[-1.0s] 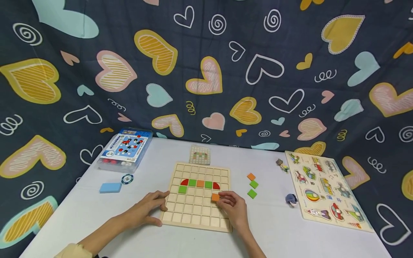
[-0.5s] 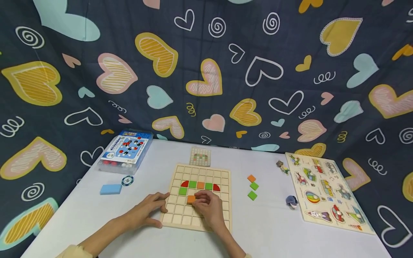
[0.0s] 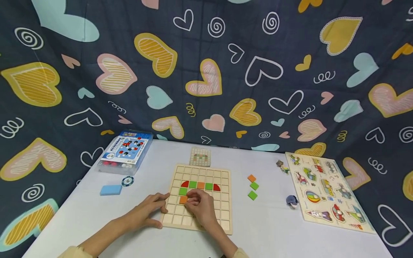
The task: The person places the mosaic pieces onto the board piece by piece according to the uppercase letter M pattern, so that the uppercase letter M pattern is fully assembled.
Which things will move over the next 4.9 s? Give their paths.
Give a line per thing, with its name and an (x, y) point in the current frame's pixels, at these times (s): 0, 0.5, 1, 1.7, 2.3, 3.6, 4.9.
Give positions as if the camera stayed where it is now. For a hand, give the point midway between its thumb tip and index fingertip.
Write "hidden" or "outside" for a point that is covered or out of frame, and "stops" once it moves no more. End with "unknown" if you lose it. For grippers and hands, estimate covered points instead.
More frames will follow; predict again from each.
green square mosaic tile: (252, 195) (252, 195) (252, 195) (252, 195) (247, 194) (228, 195) (201, 193)
right hand: (183, 200) (187, 199) (253, 190) (257, 178) (246, 196) (229, 195) (202, 193)

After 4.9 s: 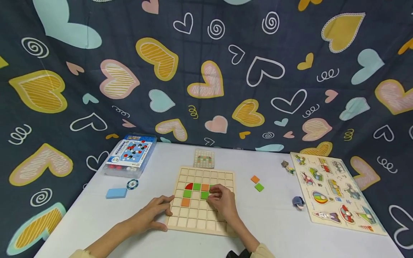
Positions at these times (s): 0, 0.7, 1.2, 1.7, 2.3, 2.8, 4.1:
green square mosaic tile: (259, 187) (259, 186) (259, 186) (255, 190) (236, 199) (226, 198) (221, 198)
right hand: (206, 195) (250, 185) (261, 186) (257, 189) (238, 199) (227, 198) (252, 181)

